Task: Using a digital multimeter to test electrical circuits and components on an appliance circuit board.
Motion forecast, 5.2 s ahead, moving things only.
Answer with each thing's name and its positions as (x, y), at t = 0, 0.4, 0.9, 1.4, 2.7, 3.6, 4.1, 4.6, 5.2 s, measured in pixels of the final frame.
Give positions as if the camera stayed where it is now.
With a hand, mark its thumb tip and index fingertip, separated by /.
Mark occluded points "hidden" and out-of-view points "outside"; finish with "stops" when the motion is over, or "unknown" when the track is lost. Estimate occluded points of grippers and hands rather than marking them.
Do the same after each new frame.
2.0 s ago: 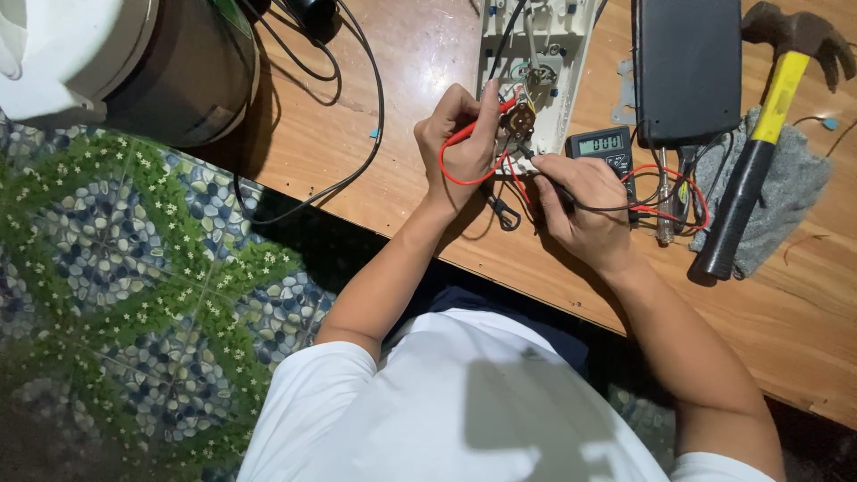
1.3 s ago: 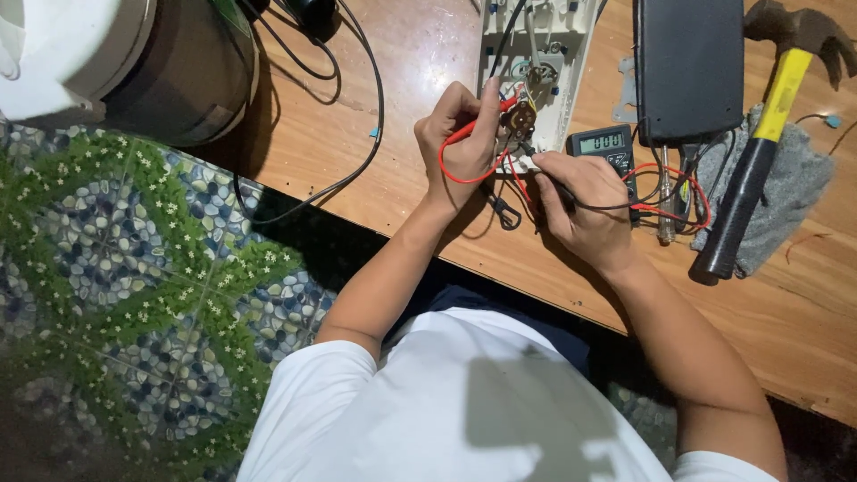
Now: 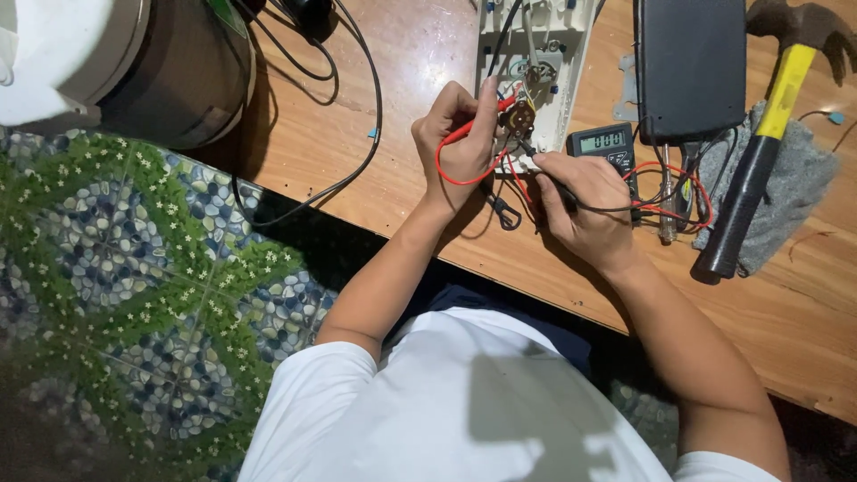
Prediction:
left hand: (492, 86)/(472, 131) (494, 86)/(475, 130) (493, 86)/(474, 130) (493, 84)/(472, 130) (494, 82)/(474, 127) (498, 78)/(491, 115) stops

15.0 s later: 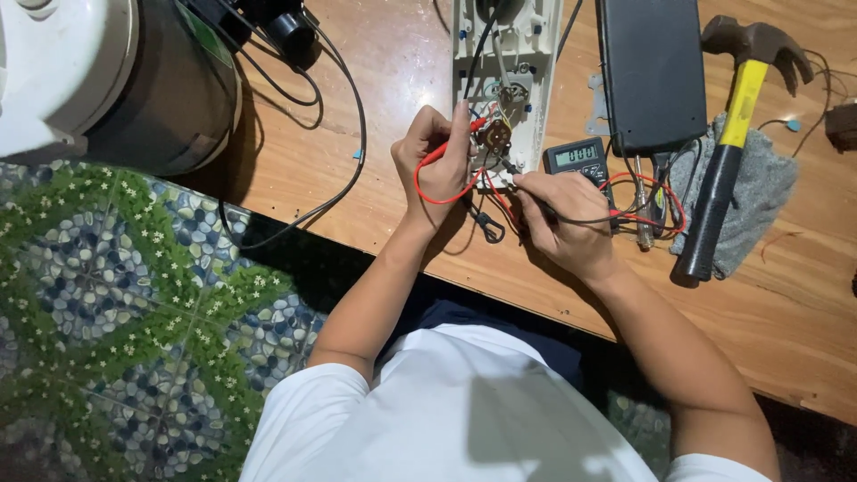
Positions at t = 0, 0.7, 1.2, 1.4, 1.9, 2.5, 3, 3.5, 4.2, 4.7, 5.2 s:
left hand: (467, 106)/(461, 142) (465, 106)/(462, 141) (467, 107)/(462, 141) (463, 107)/(460, 142) (459, 121)/(455, 154) (456, 119)/(457, 154) (460, 124)/(458, 153) (470, 121)/(466, 151) (456, 129)/(455, 163) stops

